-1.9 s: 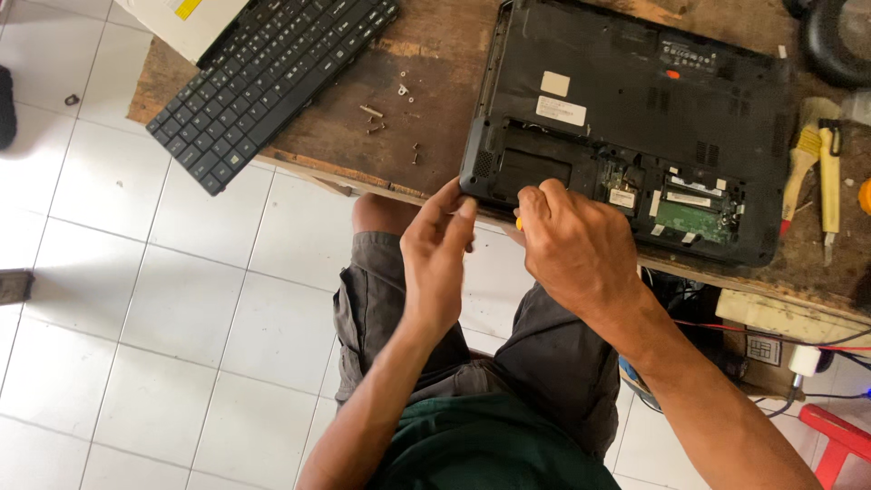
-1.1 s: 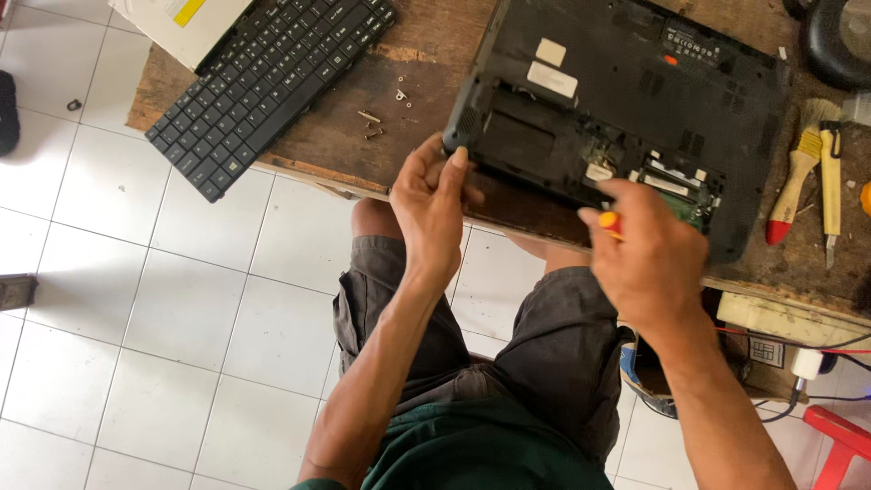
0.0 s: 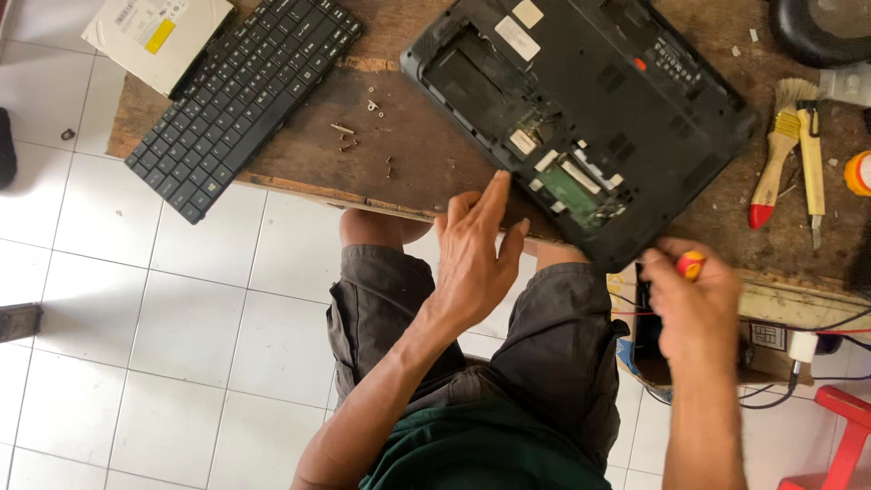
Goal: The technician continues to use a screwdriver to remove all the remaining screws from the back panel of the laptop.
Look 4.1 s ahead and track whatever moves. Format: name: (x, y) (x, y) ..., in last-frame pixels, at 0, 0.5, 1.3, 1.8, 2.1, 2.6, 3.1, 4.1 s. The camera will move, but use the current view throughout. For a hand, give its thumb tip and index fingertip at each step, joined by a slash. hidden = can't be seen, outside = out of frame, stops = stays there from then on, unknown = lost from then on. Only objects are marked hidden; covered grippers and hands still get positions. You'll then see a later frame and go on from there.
red and yellow screwdriver: (689, 267) (596, 313) (545, 255) (531, 258) (524, 265) (555, 241) (565, 253) (508, 245)
left hand: (523, 225)/(502, 171) (533, 301)/(540, 277) (479, 259)/(482, 254) (477, 263)/(479, 260) (477, 265)/(480, 265) (409, 208)/(414, 196) (355, 135)/(350, 145) (436, 222)/(436, 211)
right hand: (647, 255)/(659, 247) (552, 301)/(558, 301) (564, 240)/(574, 232) (546, 247)/(552, 241) (526, 258)/(525, 252) (560, 241)/(571, 223) (571, 254)/(582, 237) (505, 253)/(517, 234)

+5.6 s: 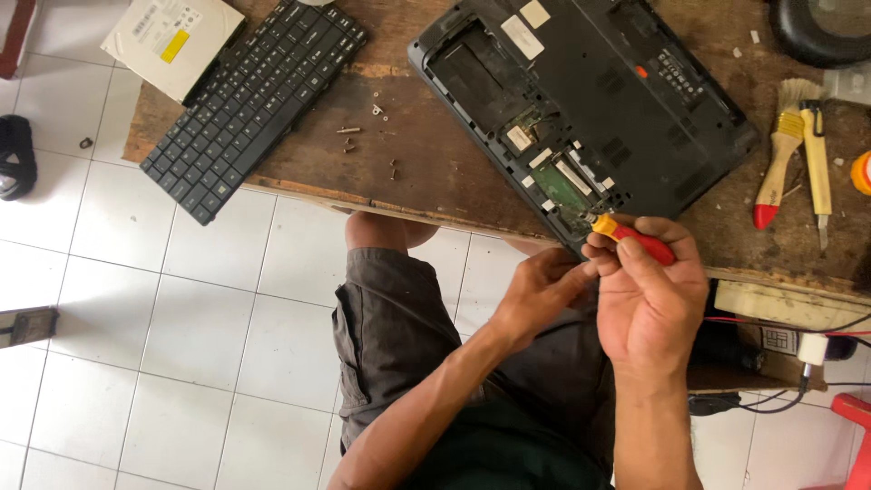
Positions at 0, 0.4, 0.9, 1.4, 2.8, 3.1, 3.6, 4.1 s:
black laptop: (582, 112) (570, 110) (561, 92) stops
red and yellow screwdriver: (622, 234) (647, 238) (556, 233) (499, 233) (487, 221) (490, 215) (492, 228) (489, 229)
left hand: (594, 264)/(585, 266) (560, 254)/(560, 269) (492, 245)/(468, 233) (488, 241)/(473, 222) (481, 230)/(488, 208) (476, 232)/(489, 209) (476, 244)/(497, 213) (490, 233)/(497, 219)
right hand: (626, 245)/(644, 227) (655, 251)/(675, 234) (558, 238)/(556, 222) (499, 238)/(487, 220) (492, 226)/(498, 212) (462, 242)/(490, 193) (482, 251)/(481, 194) (516, 235)/(492, 218)

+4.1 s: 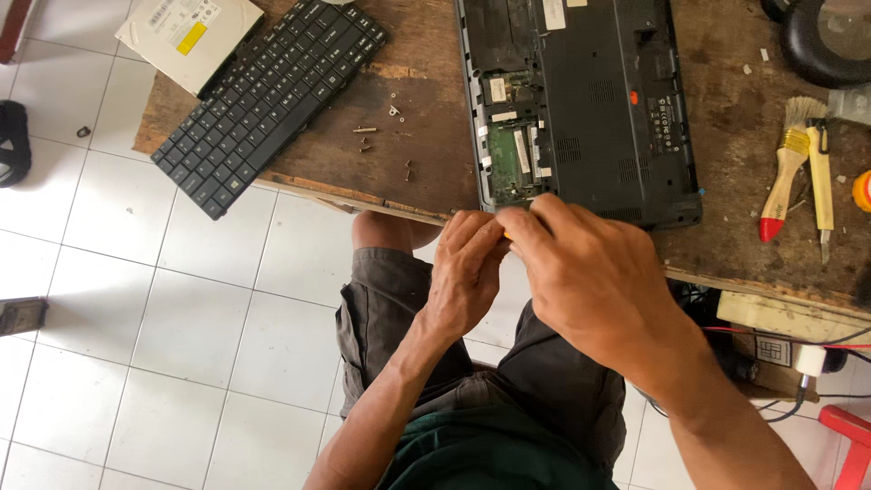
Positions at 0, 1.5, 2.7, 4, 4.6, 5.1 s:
left hand: (506, 236)/(514, 223) (500, 237)/(511, 220) (487, 236)/(501, 216) (485, 230)/(501, 232) (495, 232)/(503, 223) (444, 218)/(445, 193)
right hand: (535, 239)/(512, 221) (477, 230)/(544, 243) (493, 239)/(499, 215) (490, 233)/(498, 215) (492, 229)/(503, 206) (494, 235)/(490, 222)

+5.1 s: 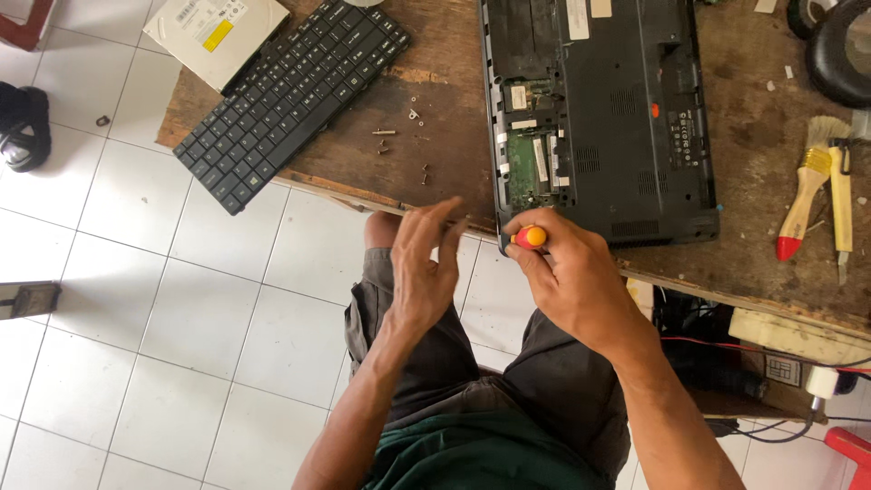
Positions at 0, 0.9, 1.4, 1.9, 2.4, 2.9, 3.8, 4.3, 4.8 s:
black laptop: (599, 106) (599, 106) (599, 106) (599, 106) (599, 106) (599, 106) (604, 105) (589, 95) (560, 88)
red and yellow screwdriver: (528, 238) (634, 219) (614, 219) (597, 247) (595, 262) (600, 272) (685, 235) (713, 250) (693, 255)
small dark screw: (425, 180) (471, 202) (502, 216) (530, 243) (535, 249) (556, 248) (671, 177) (707, 192) (664, 204)
left hand: (461, 223)/(462, 198) (407, 146)/(399, 146) (498, 218)/(492, 208) (529, 243)/(525, 234) (534, 247)/(524, 229) (558, 248)/(544, 214) (523, 244)/(490, 218) (495, 236)/(468, 212) (445, 198)/(425, 182)
right hand: (510, 243)/(507, 229) (609, 219)/(614, 209) (600, 219)/(603, 201) (580, 250)/(613, 233) (579, 267)/(596, 255) (597, 282)/(592, 257) (695, 263)/(703, 231) (713, 278)/(731, 255) (686, 275)/(709, 256)

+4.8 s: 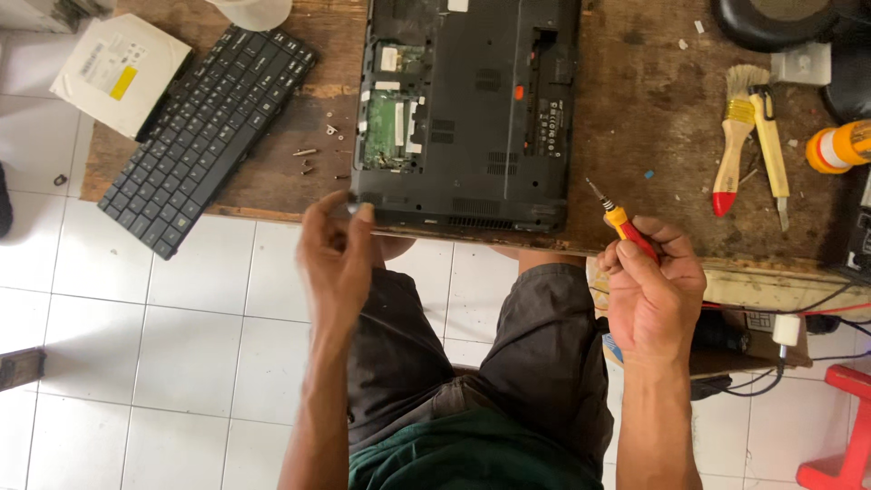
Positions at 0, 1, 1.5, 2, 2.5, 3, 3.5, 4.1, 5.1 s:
red and yellow screwdriver: (623, 227) (612, 235) (581, 225) (583, 218) (586, 216) (570, 220) stops
small dark screw: (588, 181) (564, 224) hidden hidden hidden hidden hidden hidden hidden
left hand: (365, 211)/(347, 197) (544, 232)/(544, 192) (544, 229)/(544, 191) (544, 231)/(544, 191) (543, 232)/(543, 193) (545, 231)/(543, 191) stops
right hand: (620, 248)/(638, 226) (617, 242)/(616, 223) (587, 226)/(571, 217) (560, 222)/(589, 216) (555, 228)/(580, 196) (571, 219)/(569, 203) (553, 212)/(591, 219) (576, 221)/(573, 201) (572, 229)/(560, 210)

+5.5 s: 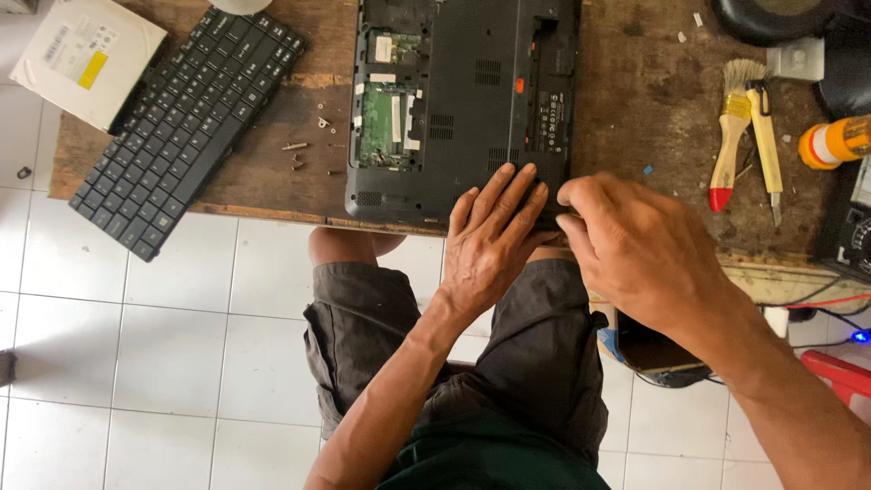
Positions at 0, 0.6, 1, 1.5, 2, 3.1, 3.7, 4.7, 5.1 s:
red and yellow screwdriver: (573, 221) (575, 221) (577, 220) (579, 220) (575, 221) (582, 222) (574, 224) (588, 218) (594, 217)
left hand: (552, 228)/(544, 188) (550, 228)/(545, 190) (550, 227)/(544, 189) (551, 227)/(546, 187) (551, 221)/(561, 212) (568, 227)/(564, 214) (550, 226)/(547, 203) (568, 222)/(558, 220) (569, 221)/(561, 221)
right hand: (568, 217)/(572, 203) (575, 227)/(571, 207) (577, 228)/(602, 217) (576, 224)/(610, 220) (595, 229)/(596, 222) (615, 235)/(608, 223) (588, 240)/(571, 199) (566, 223)/(585, 197) (574, 215)/(590, 196)

